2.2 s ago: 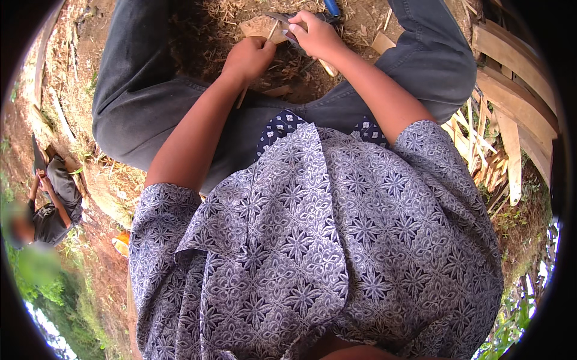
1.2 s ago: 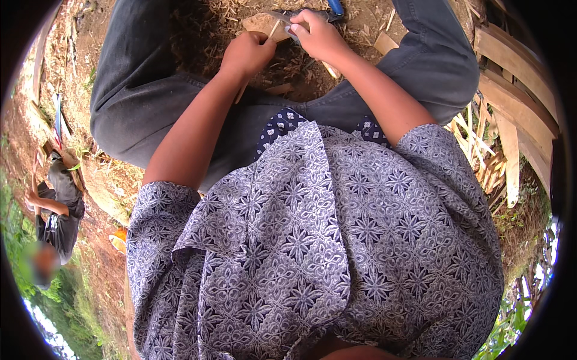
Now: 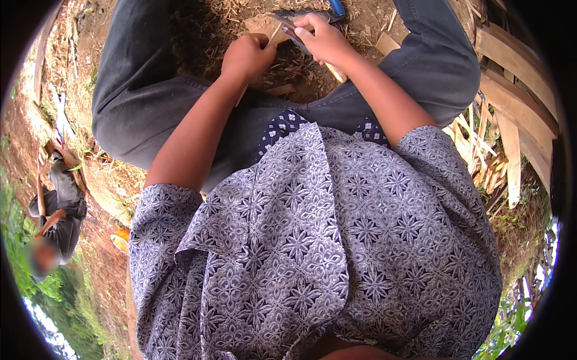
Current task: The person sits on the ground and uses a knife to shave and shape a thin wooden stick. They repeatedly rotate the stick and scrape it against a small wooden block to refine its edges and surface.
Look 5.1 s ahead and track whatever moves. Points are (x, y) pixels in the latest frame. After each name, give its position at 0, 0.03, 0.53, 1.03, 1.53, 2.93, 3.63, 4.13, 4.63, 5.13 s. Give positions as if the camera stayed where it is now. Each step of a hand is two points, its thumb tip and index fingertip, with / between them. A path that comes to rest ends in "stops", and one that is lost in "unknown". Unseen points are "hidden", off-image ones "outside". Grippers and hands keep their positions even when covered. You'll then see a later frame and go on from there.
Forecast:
thin wooden stick: (272, 37) (273, 37) (273, 36) (274, 36) (270, 35) (262, 54) (234, 42) (220, 39) (221, 34) (224, 32)
knife with wooden handle: (329, 67) (329, 67) (330, 59) (330, 64) (332, 63) (486, 140) (332, 24) (331, 8) stops
folded piece of sandpaper: (296, 38) (296, 38) (296, 38) (296, 38) (296, 38) (296, 38) (296, 38) (275, 38) (276, 33) (543, 105)
left hand: (274, 44)/(266, 48) (275, 44)/(266, 49) (274, 46)/(263, 50) (275, 45)/(263, 51) (274, 40)/(262, 49) (253, 31)/(281, 44) (219, 35)/(253, 40) (208, 47)/(242, 21) (212, 57)/(246, 27) (217, 59)/(243, 34)
right hand: (297, 30)/(297, 25) (296, 30)/(297, 25) (303, 24)/(303, 20) (300, 31)/(300, 28) (293, 23)/(294, 18) outside outside (259, 31)/(263, 24) (264, 27)/(260, 20) outside

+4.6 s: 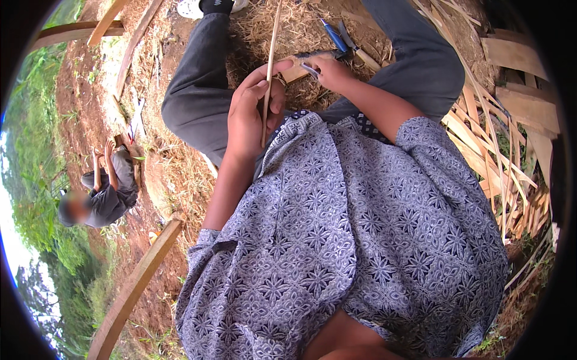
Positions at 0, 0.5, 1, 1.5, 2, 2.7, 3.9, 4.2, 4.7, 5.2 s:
thin wooden stick: (270, 68) (273, 67) (277, 74) (281, 78) (281, 76) (277, 75) (281, 81) (281, 80) (280, 90) (277, 96)
folded piece of sandpaper: (310, 70) (324, 2) (307, 51) (320, 55) (353, 6) (344, 25) (317, 49) (332, 28) (313, 51) (297, 66)
left hand: (263, 82)/(289, 65) (267, 86)/(288, 71) (274, 86)/(290, 69) (282, 86)/(291, 70) (281, 91)/(287, 73) (280, 87)/(284, 67) (279, 95)/(288, 77) (276, 95)/(290, 80) (272, 95)/(292, 103) (273, 96)/(292, 102)
right hand: (319, 74)/(314, 68) (331, 22)/(316, 7) (297, 61)/(280, 52) (299, 60)/(286, 52) (332, 14)/outside (305, 53)/(279, 31) (294, 72)/(269, 57) (304, 44)/(283, 26) (295, 66)/(274, 53) (288, 74)/(268, 67)

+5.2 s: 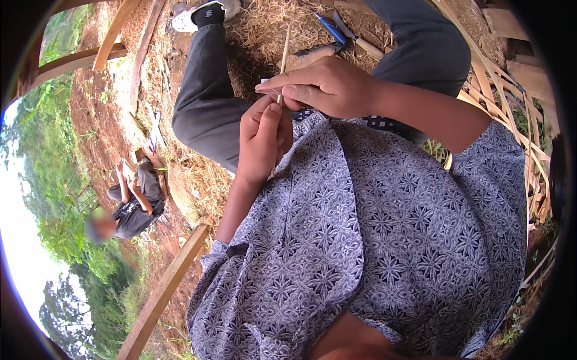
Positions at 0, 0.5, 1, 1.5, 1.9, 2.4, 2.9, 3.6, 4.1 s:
thin wooden stick: (279, 99) (279, 93) (288, 80) (282, 78) (279, 87) (279, 85) (275, 88) (287, 76) (281, 83)
folded piece of sandpaper: (269, 85) (269, 77) (273, 45) (268, 95) (272, 58) (278, 13) (270, 26) (270, 93) (271, 57)
left hand: (274, 100)/(295, 103) (272, 97)/(295, 102) (283, 90)/(308, 95) (274, 101)/(283, 124) (274, 105)/(285, 119) (271, 107)/(280, 124) (267, 109)/(275, 128) (282, 105)/(287, 124) (282, 101)/(292, 115)
right hand: (286, 76)/(267, 71) (287, 85)/(266, 82) (290, 52)/(266, 39) (288, 98)/(263, 92) (292, 41)/(275, 35) (290, 64)/(272, 59) (283, 65)/(263, 61) (285, 107)/(261, 98) (291, 75)/(268, 66)

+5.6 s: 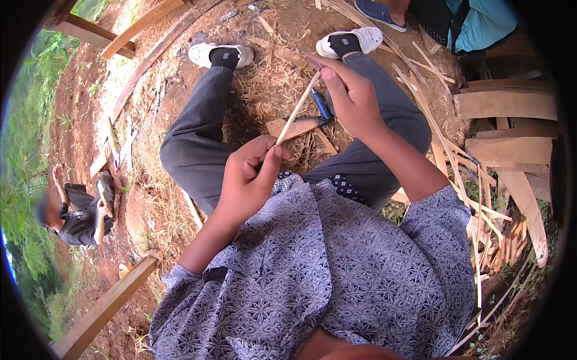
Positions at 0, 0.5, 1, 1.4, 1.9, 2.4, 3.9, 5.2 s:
thin wooden stick: (291, 120) (290, 120) (291, 123) (294, 119) (293, 113) (291, 116) (285, 112) (287, 105)
folded piece of sandpaper: (315, 64) (301, 75) (287, 104) (322, 62) (324, 52) (303, 75) (301, 58) (315, 41)
left hand: (278, 149)/(284, 162) (283, 146)/(285, 152) (283, 147)/(284, 150) (281, 145)/(283, 144) (281, 145)/(284, 145) (280, 145)/(281, 147) (278, 140)/(282, 141) (274, 131)/(285, 140)
right hand: (306, 105)/(290, 91) (316, 82)/(300, 72) (306, 108)/(288, 96) (329, 72)/(313, 60) (336, 60)/(321, 43) (315, 90)/(298, 74) (297, 111)/(279, 96) (310, 69)/(295, 57)

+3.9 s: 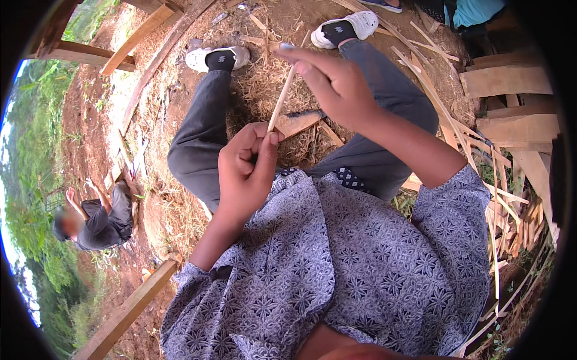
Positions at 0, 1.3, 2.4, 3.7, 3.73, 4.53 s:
folded piece of sandpaper: (287, 50) (298, 32) (294, 34) (302, 37) (304, 41) (288, 71)
left hand: (274, 135)/(279, 135) (268, 127)/(282, 134) (258, 132)/(274, 147) (268, 136)/(282, 156) (268, 138)/(282, 158) (271, 133)/(284, 149)
right hand: (289, 104)/(270, 91) (297, 61)/(282, 51) (306, 53)/(290, 33) (310, 55)/(294, 42) (314, 55)/(297, 40) (294, 89)/(272, 70)

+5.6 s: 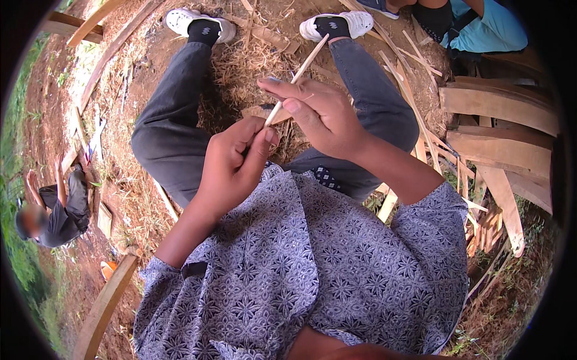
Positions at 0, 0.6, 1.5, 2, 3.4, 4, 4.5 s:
thin wooden stick: (278, 106) (279, 99) (284, 108) (279, 108) (273, 99) (285, 112) (255, 101)
folded piece of sandpaper: (275, 85) (292, 49) (295, 47) (296, 57) (349, 51) (349, 45) (308, 89)
left hand: (271, 134)/(271, 143) (271, 130)/(269, 136) (263, 138)/(297, 115) (267, 129)/(286, 119) (254, 138)/(269, 140) (258, 142)/(265, 156) (246, 112)/(243, 111)
right hand: (304, 79)/(283, 59) (301, 70)/(281, 50) (306, 59)/(291, 43) (302, 77)/(287, 63) (358, 62)/(340, 43) (340, 58)/(331, 31) (315, 78)/(309, 77)

